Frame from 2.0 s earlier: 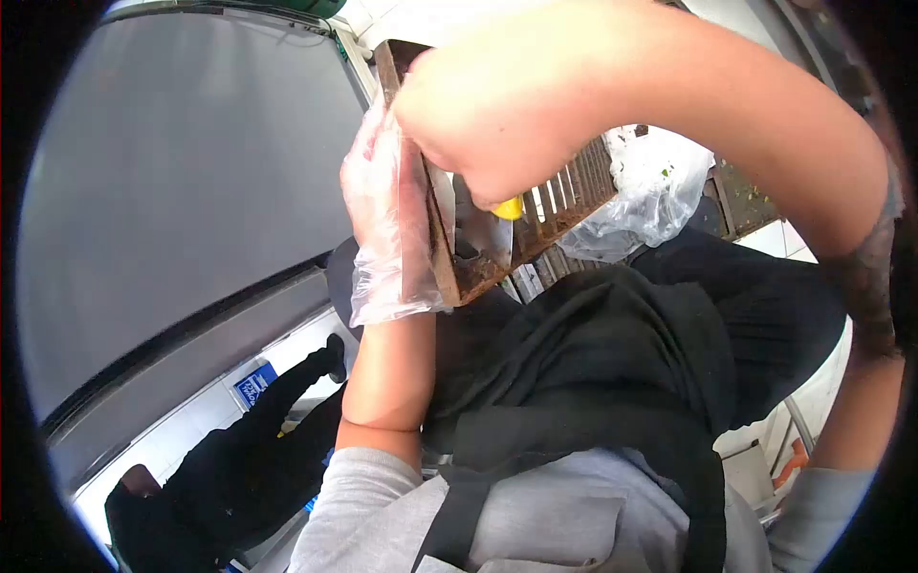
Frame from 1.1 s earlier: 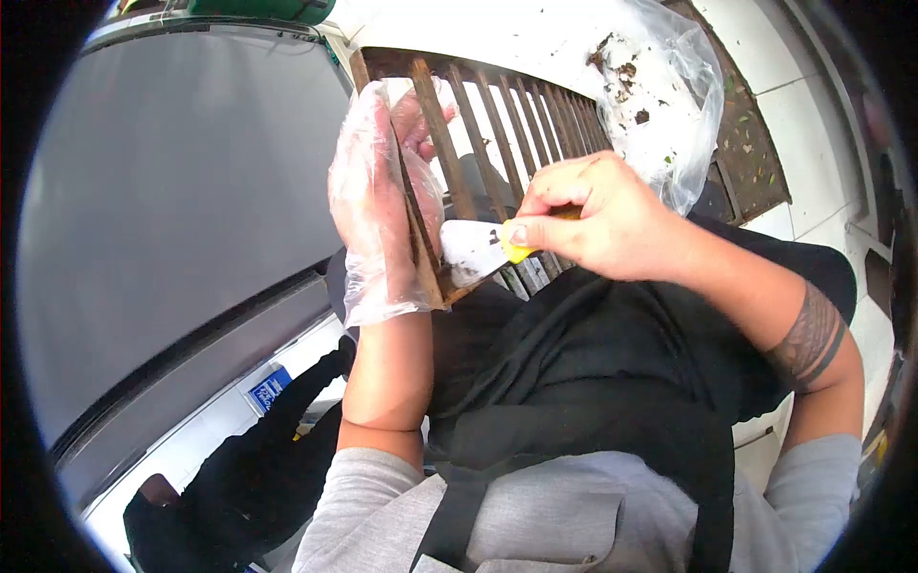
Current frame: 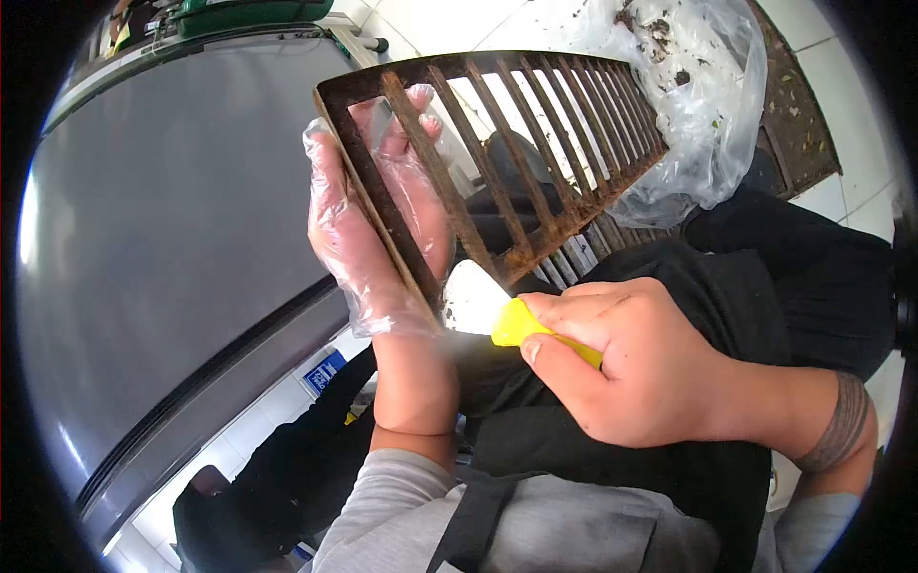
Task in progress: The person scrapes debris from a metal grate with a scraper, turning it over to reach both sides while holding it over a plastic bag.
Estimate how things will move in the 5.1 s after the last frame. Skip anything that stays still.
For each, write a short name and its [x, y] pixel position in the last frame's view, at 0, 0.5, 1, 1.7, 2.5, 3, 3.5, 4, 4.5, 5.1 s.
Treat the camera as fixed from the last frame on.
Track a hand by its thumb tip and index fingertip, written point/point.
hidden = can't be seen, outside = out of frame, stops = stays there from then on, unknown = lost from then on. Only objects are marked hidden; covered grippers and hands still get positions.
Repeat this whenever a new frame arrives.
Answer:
rusty metal grate: [516, 158] [513, 175] [513, 180] [496, 195] [495, 202] [483, 208] [480, 203] [470, 208] [464, 209] [446, 219]
yellow-handled scraper: [509, 322] [462, 247] [467, 274] [368, 201] [474, 346] [446, 325] [452, 307] [431, 307] [428, 308] [374, 266]
left hand: [318, 133]/[368, 97] [322, 162]/[386, 113] [318, 173]/[380, 126] [300, 201]/[357, 147] [295, 195]/[336, 142] [290, 192]/[339, 138] [282, 186]/[330, 133] [280, 186]/[325, 137] [281, 194]/[325, 147] [274, 204]/[310, 158]
right hand: [545, 348]/[544, 334] [489, 270]/[479, 263] [482, 283]/[477, 279] [390, 236]/[437, 250] [505, 380]/[490, 320] [479, 356]/[461, 299] [486, 317]/[456, 277] [464, 346]/[452, 298] [442, 308]/[433, 263] [389, 279]/[392, 236]

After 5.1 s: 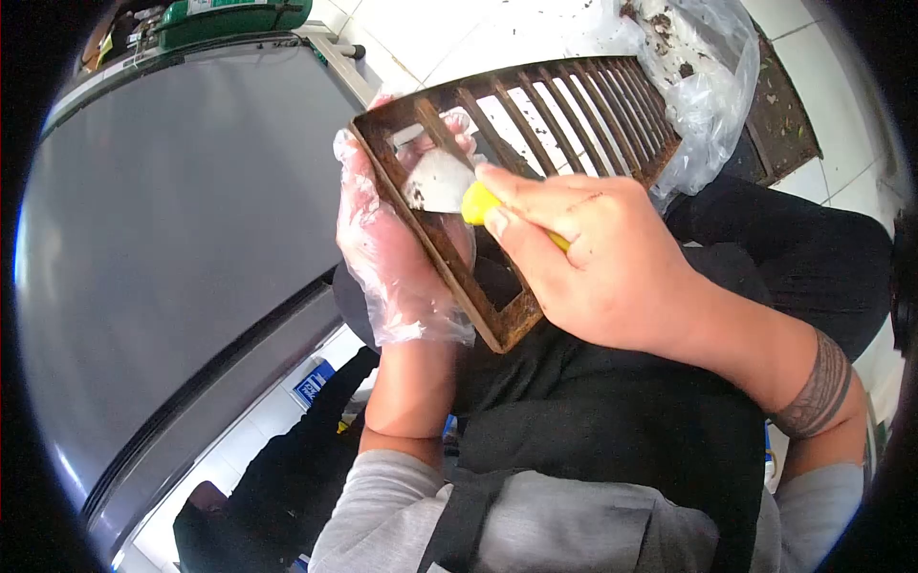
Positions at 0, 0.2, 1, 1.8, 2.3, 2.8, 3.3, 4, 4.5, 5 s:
rusty metal grate: [539, 165] [538, 162] [529, 163] [527, 167] [527, 183] [512, 177] [513, 172] [532, 168] [538, 176] [532, 180]
yellow-handled scraper: [478, 202] [459, 192] [448, 163] [434, 140] [475, 130] [455, 91] [452, 95] [439, 92] [455, 92] [430, 98]
left hand: [349, 140]/[396, 98] [340, 144]/[389, 102] [324, 135]/[375, 89] [328, 134]/[377, 91] [331, 132]/[384, 92] [331, 127]/[395, 95] [319, 124]/[390, 95] [330, 118]/[400, 87] [339, 127]/[404, 95] [344, 123]/[406, 102]
right hand: [501, 211]/[493, 175] [484, 199]/[476, 164] [482, 171]/[466, 144] [456, 158]/[452, 125] [484, 127]/[487, 109] [465, 99]/[498, 60] [474, 122]/[478, 92] [458, 119]/[470, 81] [472, 118]/[476, 84] [456, 119]/[465, 90]

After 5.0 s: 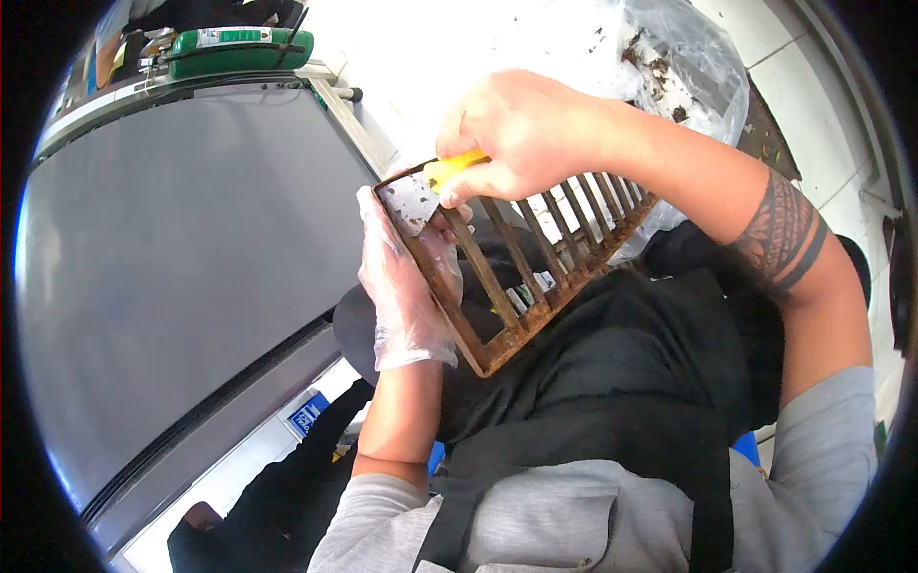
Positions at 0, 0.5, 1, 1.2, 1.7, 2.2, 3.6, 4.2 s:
rusty metal grate: [522, 244] [498, 252] [485, 256] [476, 252] [466, 257] [461, 259] [487, 253] [476, 261]
yellow-handled scraper: [439, 175] [605, 161] [494, 202] [462, 186] [417, 208] [424, 197] [471, 150] [516, 194]
left hand: [365, 192]/[416, 172] [329, 202]/[383, 166] [317, 213]/[371, 179] [320, 209]/[370, 175] [324, 206]/[384, 197] stops
right hand: [460, 194]/[467, 168] [622, 186]/[617, 153] [517, 214]/[510, 182] [487, 192]/[471, 158] [461, 198]/[477, 178] [472, 193]/[495, 174] [506, 148]/[463, 137] [530, 202]/[526, 178]

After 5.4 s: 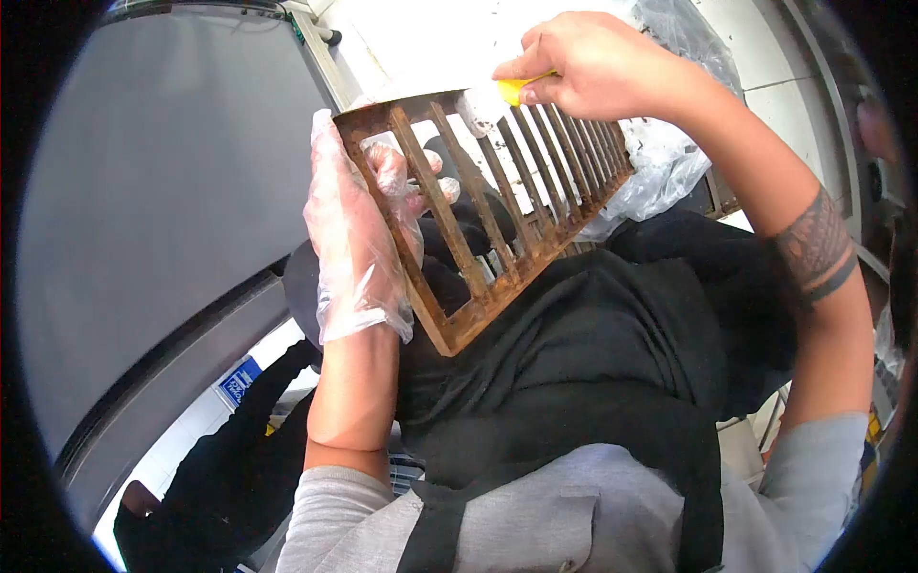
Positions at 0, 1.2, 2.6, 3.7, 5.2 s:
rusty metal grate: [495, 193] [511, 200] [487, 212] [485, 196] [476, 191]
yellow-handled scraper: [509, 90] [511, 99] [498, 143] [562, 212] [494, 111]
left hand: [322, 121]/[385, 125] [325, 129]/[388, 135] [339, 134]/[407, 158] [303, 121]/[374, 96] [323, 115]/[383, 102]
right hand: [535, 90]/[535, 83] [532, 104]/[507, 85] [505, 150]/[500, 159] [584, 231]/[571, 202] [533, 98]/[553, 96]

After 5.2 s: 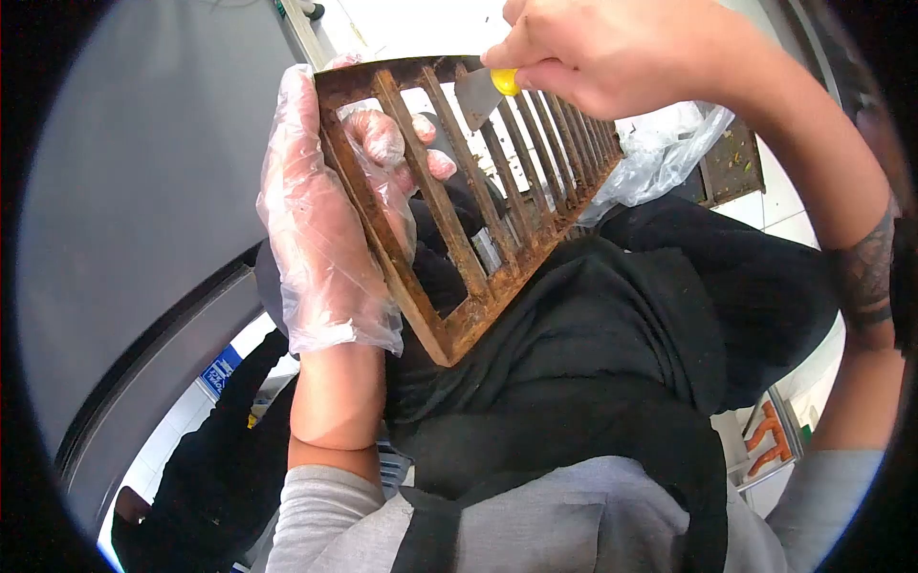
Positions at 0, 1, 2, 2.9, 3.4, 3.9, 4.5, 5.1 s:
rusty metal grate: [480, 172] [470, 174] [497, 196] [480, 224] [474, 221] [461, 241] [481, 253] [664, 170]
yellow-handled scraper: [503, 80] [491, 59] [590, 277] [519, 200] [517, 242] [500, 260] [570, 351] [702, 317]
left hand: [296, 79]/[371, 65] [297, 82]/[373, 93] [291, 87]/[361, 89] [288, 119]/[345, 106] [292, 111]/[340, 97] [300, 122]/[360, 164] [307, 120]/[350, 127] [644, 19]/outside
right hand: [551, 68]/[572, 67] [535, 39]/[557, 40] [611, 290]/[597, 251] [542, 232]/[527, 192] [560, 282]/[534, 235] [550, 309]/[519, 255] [602, 389]/[583, 345] [719, 371]/[723, 302]

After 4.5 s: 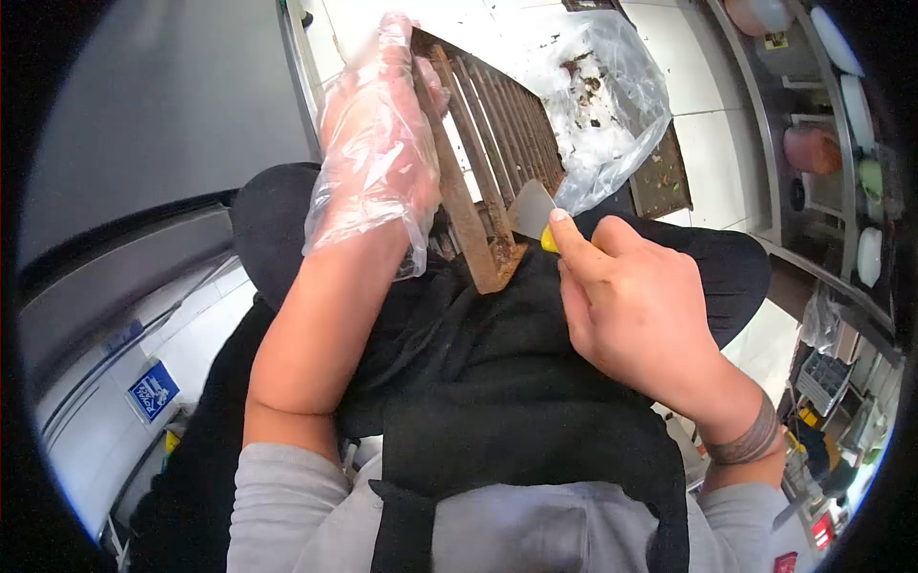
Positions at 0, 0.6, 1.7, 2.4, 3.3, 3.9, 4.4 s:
rusty metal grate: [488, 140] [607, 93] [579, 58] [543, 62] [532, 93] [514, 83] [544, 66]
yellow-handled scraper: [551, 236] [649, 188] [594, 103] [613, 103] [575, 190] [543, 164] [550, 188]
left hand: [404, 20]/[419, 40] [597, 8]/outside outside outside outside outside outside
right hand: [581, 274]/[563, 226] [674, 240]/[662, 185] [617, 163]/[600, 104] [628, 131]/[620, 93] [587, 216]/[579, 191] [558, 178]/[550, 160] [559, 196]/[548, 175]

